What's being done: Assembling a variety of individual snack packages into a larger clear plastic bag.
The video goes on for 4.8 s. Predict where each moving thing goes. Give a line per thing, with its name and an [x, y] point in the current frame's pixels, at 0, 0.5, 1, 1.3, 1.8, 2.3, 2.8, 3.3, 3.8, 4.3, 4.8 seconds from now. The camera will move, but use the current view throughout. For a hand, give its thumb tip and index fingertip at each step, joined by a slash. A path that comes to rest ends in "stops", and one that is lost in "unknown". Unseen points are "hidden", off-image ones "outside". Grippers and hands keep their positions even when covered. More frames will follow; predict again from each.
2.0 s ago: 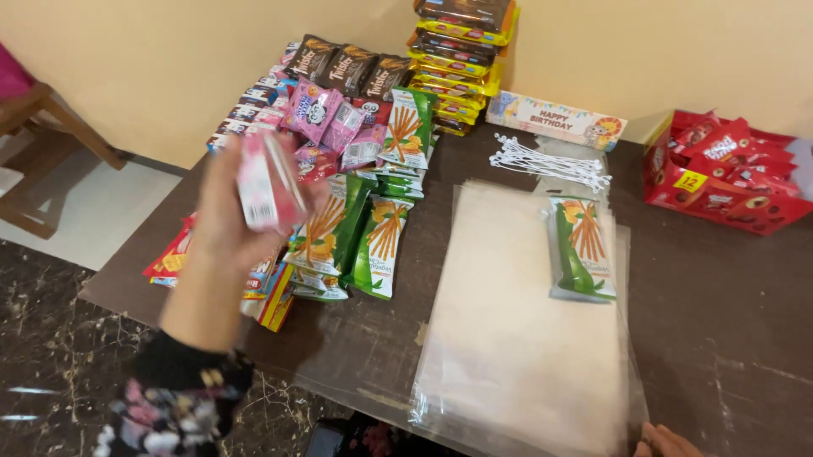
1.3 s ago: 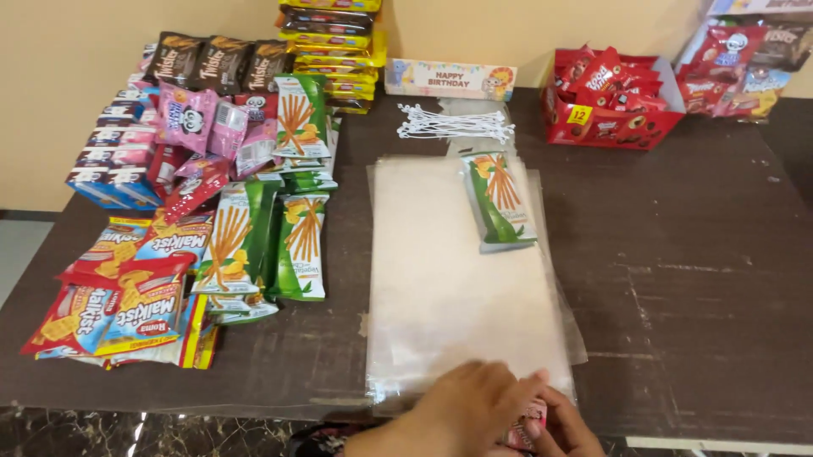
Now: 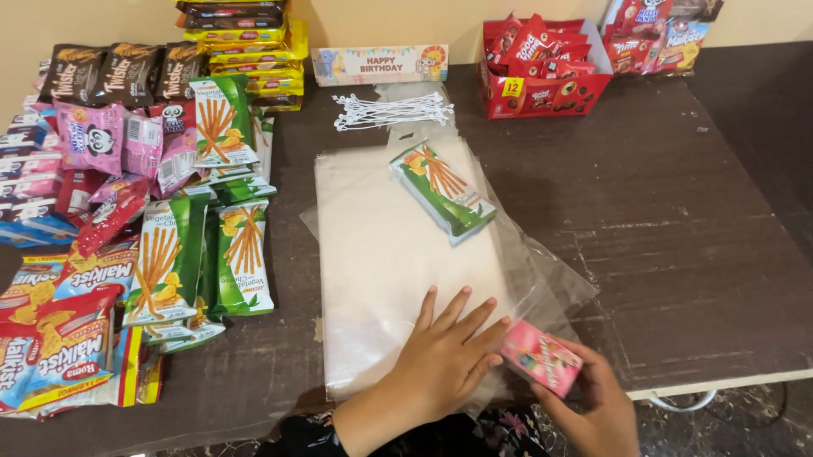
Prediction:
small pink carton: [541, 358] [486, 306] [476, 294] [461, 277] [461, 275] [461, 275] [461, 275] [461, 275] [461, 275] [450, 257] [441, 242]
left hand: [500, 358]/[509, 321] [509, 366]/[514, 326] [509, 370]/[513, 330] [507, 377]/[510, 322] [432, 214]/[447, 184] [443, 214]/[455, 201] [446, 222]/[455, 202] [437, 216]/[445, 187] [514, 413]/[531, 398] [521, 398]/[527, 377] [516, 378]/[521, 354]
right hand: [534, 388]/[557, 343] [506, 333]/[498, 308] [495, 314]/[497, 295] [479, 323]/[482, 266] [495, 281]/[479, 243] [484, 271]/[469, 245] [483, 269]/[472, 243] [502, 302]/[495, 260] [501, 354]/[477, 321] [485, 338]/[460, 297] [463, 319]/[448, 272]

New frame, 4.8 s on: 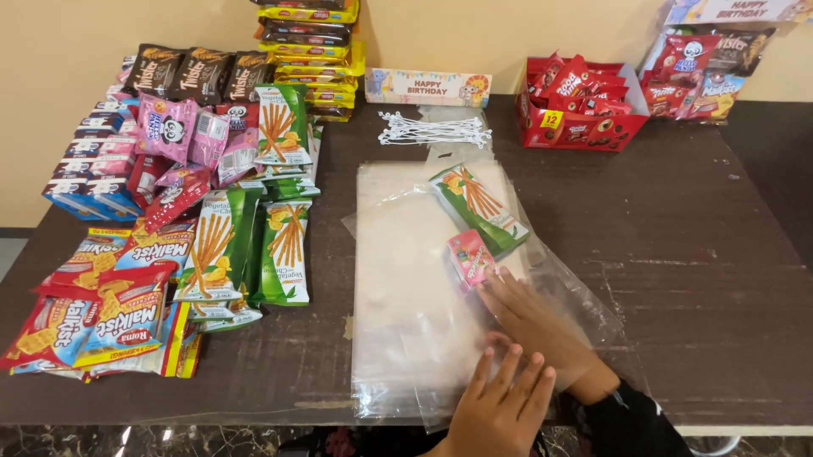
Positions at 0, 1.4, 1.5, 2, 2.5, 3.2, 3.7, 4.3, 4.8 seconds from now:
small pink carton: [471, 259] [444, 205] [443, 204] [441, 202] [438, 200] [435, 195] stops
clear plastic bag: [480, 286] [479, 283] [479, 282] [481, 281] [478, 281] [473, 273] stops
left hand: [544, 395]/[550, 372] [569, 388]/[569, 370] [573, 390]/[567, 369] [505, 420]/[512, 347] [410, 282]/[410, 286] [402, 273]/[398, 284] stops
right hand: [489, 336]/[479, 288] [453, 270]/[456, 229] [453, 266]/[454, 226] [457, 266]/[452, 224] [441, 254]/[436, 227] [433, 254]/[430, 223] [435, 244]/[432, 217] stops

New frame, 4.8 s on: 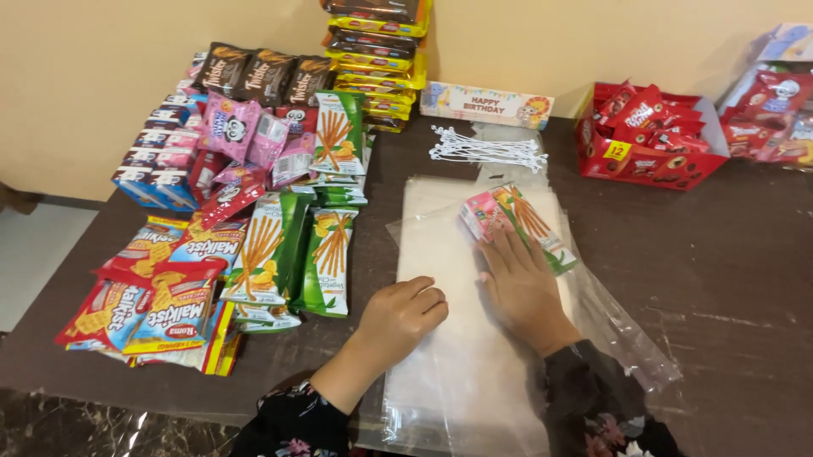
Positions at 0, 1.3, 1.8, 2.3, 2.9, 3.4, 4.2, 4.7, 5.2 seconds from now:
brown Nabati wafer packet: [373, 8] [373, 8] [373, 8] [373, 8] [373, 8] [373, 8] [373, 8] outside outside
left hand: [445, 298]/[444, 308] [444, 302]/[442, 308] [445, 302]/[444, 308] [444, 304]/[442, 308] [434, 300]/[437, 307] [433, 299]/[438, 307] [421, 228]/[418, 230] [328, 1]/outside outside
right hand: [481, 272]/[482, 241] [492, 276]/[485, 245] [487, 277]/[483, 243] [493, 321]/[497, 271] [590, 418]/[603, 361] [632, 417]/[650, 370] [660, 417]/[655, 391] unknown

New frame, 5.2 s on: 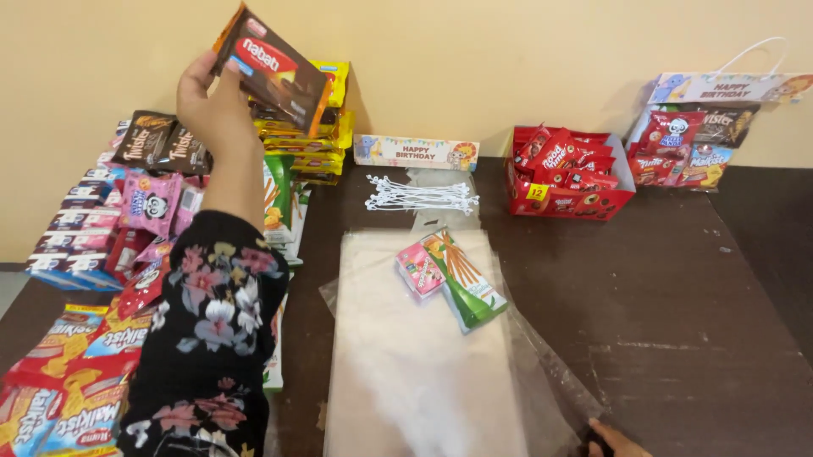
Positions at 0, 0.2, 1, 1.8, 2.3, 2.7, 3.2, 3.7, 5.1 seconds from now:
brown Nabati wafer packet: [272, 71] [315, 139] [464, 298] [456, 330] [467, 334] [461, 323] [466, 336] [462, 340] [470, 413]
left hand: [230, 66]/[215, 54] [262, 127]/[248, 122] [396, 295]/[370, 237] [444, 311]/[449, 299] [455, 321]/[455, 311] [436, 304]/[445, 299] [466, 347]/[458, 338] [452, 338]/[447, 340] [417, 447]/[447, 440]
right hand: [596, 442]/[594, 417] [608, 437]/[608, 414] [493, 311]/[505, 274] [485, 308]/[485, 302] [493, 315]/[489, 308] [507, 303]/[499, 299] [476, 350]/[476, 322] [473, 345]/[479, 340] [504, 423]/[480, 410]

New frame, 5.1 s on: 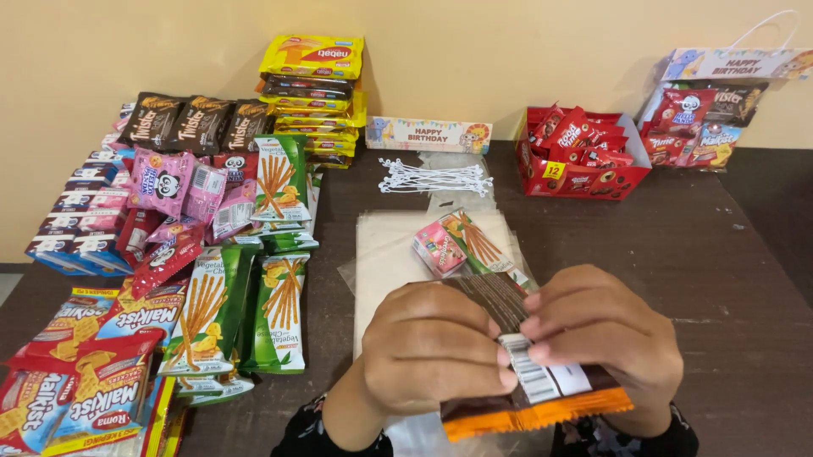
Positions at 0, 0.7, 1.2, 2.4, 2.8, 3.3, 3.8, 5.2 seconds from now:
brown Nabati wafer packet: [521, 362] [492, 292] [483, 297] [497, 312] [483, 331] [473, 349] [452, 351] [477, 286]
left hand: [488, 377]/[515, 374] [480, 271]/[441, 262] [465, 281]/[432, 273] [485, 284]/[451, 297] [482, 292]/[456, 303] [457, 317]/[414, 300] [405, 374]/[400, 331] [486, 291]/[477, 256]
right hand: [571, 357]/[536, 353] [518, 274]/[511, 284] [538, 277]/[548, 301] [507, 328]/[503, 304] [504, 314]/[507, 336] [477, 327]/[468, 315] [462, 316]/[459, 326] [515, 284]/[522, 237]

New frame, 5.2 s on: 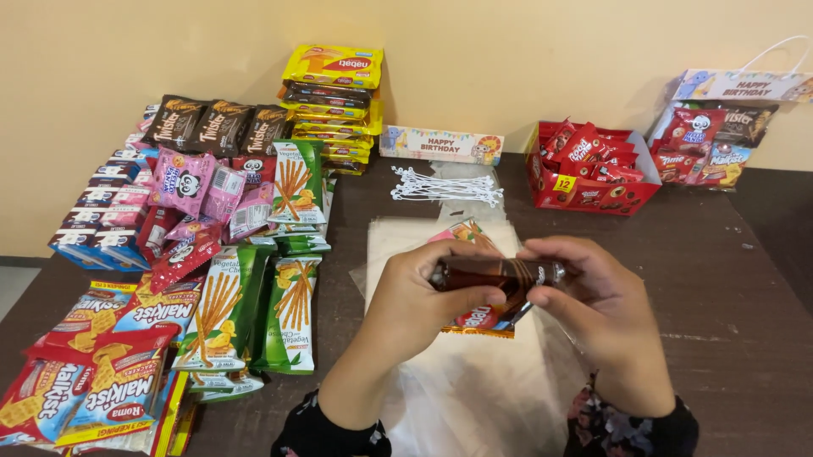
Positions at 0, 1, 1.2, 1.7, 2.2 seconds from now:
brown Nabati wafer packet: [492, 292] [505, 321] [504, 316] [507, 281] [403, 200]
left hand: [501, 296]/[493, 263] [530, 319]/[509, 270] [519, 305]/[491, 266] [507, 278]/[505, 230] [390, 217]/[366, 176]
right hand: [529, 291]/[536, 246] [540, 306]/[525, 274] [541, 301]/[540, 251] [556, 256]/[555, 226] [541, 271]/[522, 229]

